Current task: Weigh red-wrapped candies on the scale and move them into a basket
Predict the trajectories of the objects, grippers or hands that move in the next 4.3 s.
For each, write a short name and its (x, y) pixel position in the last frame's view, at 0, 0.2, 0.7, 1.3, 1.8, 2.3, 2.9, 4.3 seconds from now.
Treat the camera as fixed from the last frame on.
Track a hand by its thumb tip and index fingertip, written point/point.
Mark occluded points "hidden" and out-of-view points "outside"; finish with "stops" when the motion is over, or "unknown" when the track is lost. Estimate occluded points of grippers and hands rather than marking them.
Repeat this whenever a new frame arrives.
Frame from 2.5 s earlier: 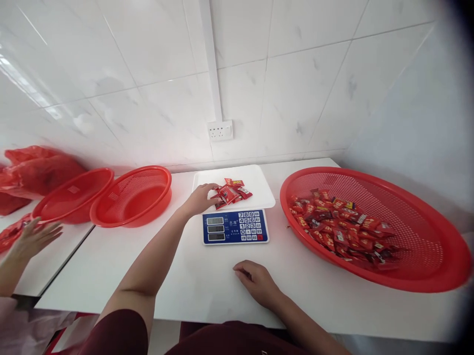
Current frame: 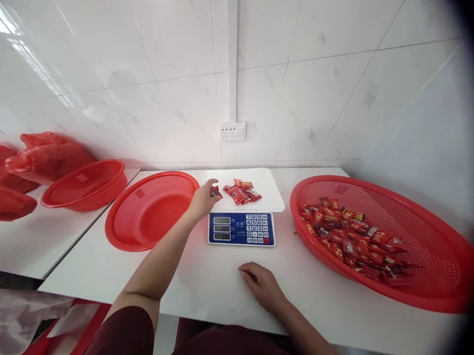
dark red wrapped candy: (215, 191) (190, 188) (183, 205) (183, 205) (183, 205) (183, 205) (183, 205) hidden
small bunch of red candies: (236, 194) (236, 194) (235, 194) (203, 187) (168, 218) stops
small red wrapped candy: hidden hidden hidden (228, 188) (228, 188) (222, 189) (175, 197) (175, 197)
left hand: (218, 196)/(219, 183) (194, 191)/(195, 184) (229, 197)/(240, 190) (200, 192)/(199, 189) (219, 191)/(222, 187) (221, 191)/(226, 188) (240, 202)/(240, 194) (248, 187)/(250, 186)

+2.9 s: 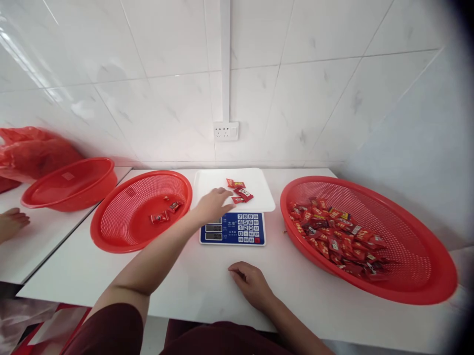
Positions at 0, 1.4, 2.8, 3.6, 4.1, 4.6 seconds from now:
red and yellow wrapped candy: (236, 184) (240, 183) (156, 199) hidden hidden hidden
left hand: (231, 202)/(232, 194) (240, 187)/(242, 186) (134, 229)/(141, 219) unknown
right hand: (234, 272)/(227, 273) (234, 275)/(227, 274) (232, 276)/(225, 272) (364, 251)/(358, 229) (347, 259)/(349, 224) (328, 213)/(329, 208)

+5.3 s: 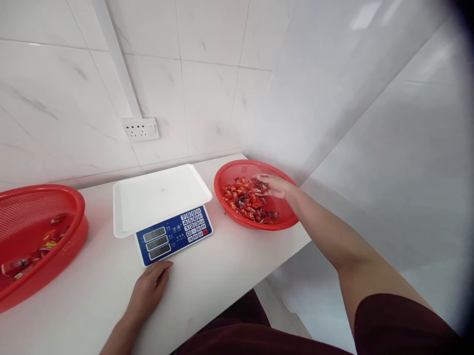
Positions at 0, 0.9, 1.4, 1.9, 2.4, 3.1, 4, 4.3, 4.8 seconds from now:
handful of red candies: (263, 187) (202, 253) (199, 255) (197, 257) (199, 256) (201, 262) (206, 252) (197, 246) (196, 226)
pair of red wrapped candies: hidden hidden hidden hidden (182, 246) (158, 211) (152, 202) stops
left hand: (166, 271)/(174, 266) (192, 245)/(194, 241) (197, 252)/(194, 237) (181, 242)/(185, 240) (182, 243)/(185, 242) (157, 208)/(158, 215) (173, 220)/(174, 212) (189, 241)/(188, 230) (176, 241)/(177, 237)
right hand: (255, 177)/(253, 178) (199, 237)/(191, 233) (197, 235)/(189, 244) (193, 246)/(188, 249) (193, 247)/(201, 255) (195, 248)/(194, 258) (201, 246)/(198, 241) (193, 241)/(190, 229) (188, 219)/(188, 218)

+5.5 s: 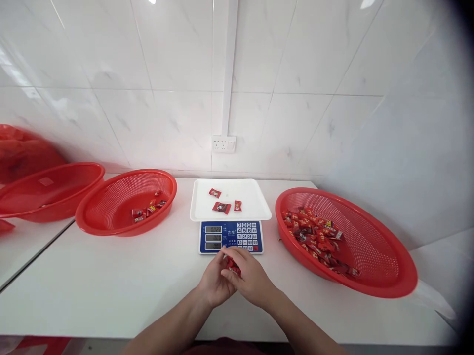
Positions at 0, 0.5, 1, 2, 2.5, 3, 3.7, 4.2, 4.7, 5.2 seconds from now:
handful of red candies: (233, 264) (238, 274) (230, 193) (224, 200) stops
handful of red and orange candies: hidden hidden hidden hidden hidden hidden hidden (325, 239) (343, 227) (255, 199)
left hand: (229, 245)/(237, 253) (239, 255)/(244, 256) (239, 197)/(237, 192) (235, 271)/(239, 263) (241, 280)/(242, 273) (242, 281)/(243, 274) (244, 284)/(245, 282) (244, 286)/(245, 284) (243, 286)/(246, 285) (241, 290)/(247, 287)
right hand: (225, 272)/(218, 251) (247, 259)/(236, 251) (262, 263)/(255, 251) (329, 262)/(315, 248) (342, 244)/(328, 234) (339, 258)/(326, 241) (332, 243)/(324, 232) (320, 244)/(314, 235) (333, 219)/(334, 211) (250, 193)/(248, 196)

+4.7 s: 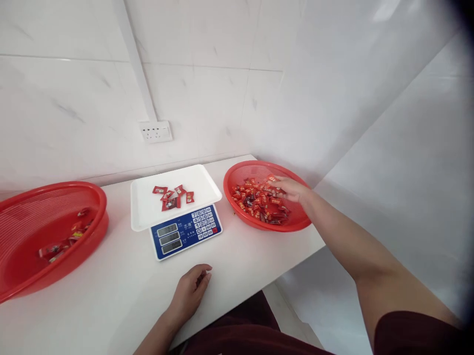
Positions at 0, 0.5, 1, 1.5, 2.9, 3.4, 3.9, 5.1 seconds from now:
red perforated plastic basket: outside outside outside outside outside outside outside (3, 238)
handful of red and orange candies: (276, 187) (205, 186) (192, 185) (186, 193) stops
left hand: (209, 274)/(212, 271) (208, 278)/(213, 273) (208, 280)/(214, 274) (208, 281)/(214, 275) (208, 276)/(212, 272) (208, 276)/(213, 272) (208, 280)/(214, 274) (83, 240)/(69, 230)
right hand: (268, 184)/(268, 177) (195, 183)/(195, 186) (181, 186)/(182, 183) (218, 191)/(210, 187) (269, 205)/(266, 199) unknown

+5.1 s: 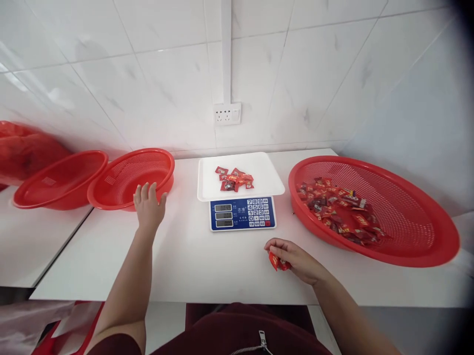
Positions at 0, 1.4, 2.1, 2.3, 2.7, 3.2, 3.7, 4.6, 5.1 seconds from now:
red perforated plastic basket: (132, 179) (146, 198) stops
small bunch of red-orange candies: (278, 260) (277, 260) (277, 258) (278, 267) (263, 264) (265, 260) (262, 258) (262, 240) (265, 245)
left hand: (167, 194)/(159, 185) (244, 178)/(245, 174) (246, 257)/(248, 252) (249, 266)/(250, 261) (248, 266)/(246, 261) (260, 255)/(260, 253) (256, 250)/(256, 252) (252, 231)/(254, 234) (264, 239)/(263, 243)
right hand: (270, 247)/(270, 252) (269, 249)/(268, 253) (272, 245)/(268, 247) (273, 254)/(266, 254) (267, 256)/(263, 259) (267, 252)/(261, 250) (260, 247)/(263, 258) (264, 236)/(269, 246) (265, 239)/(268, 248)

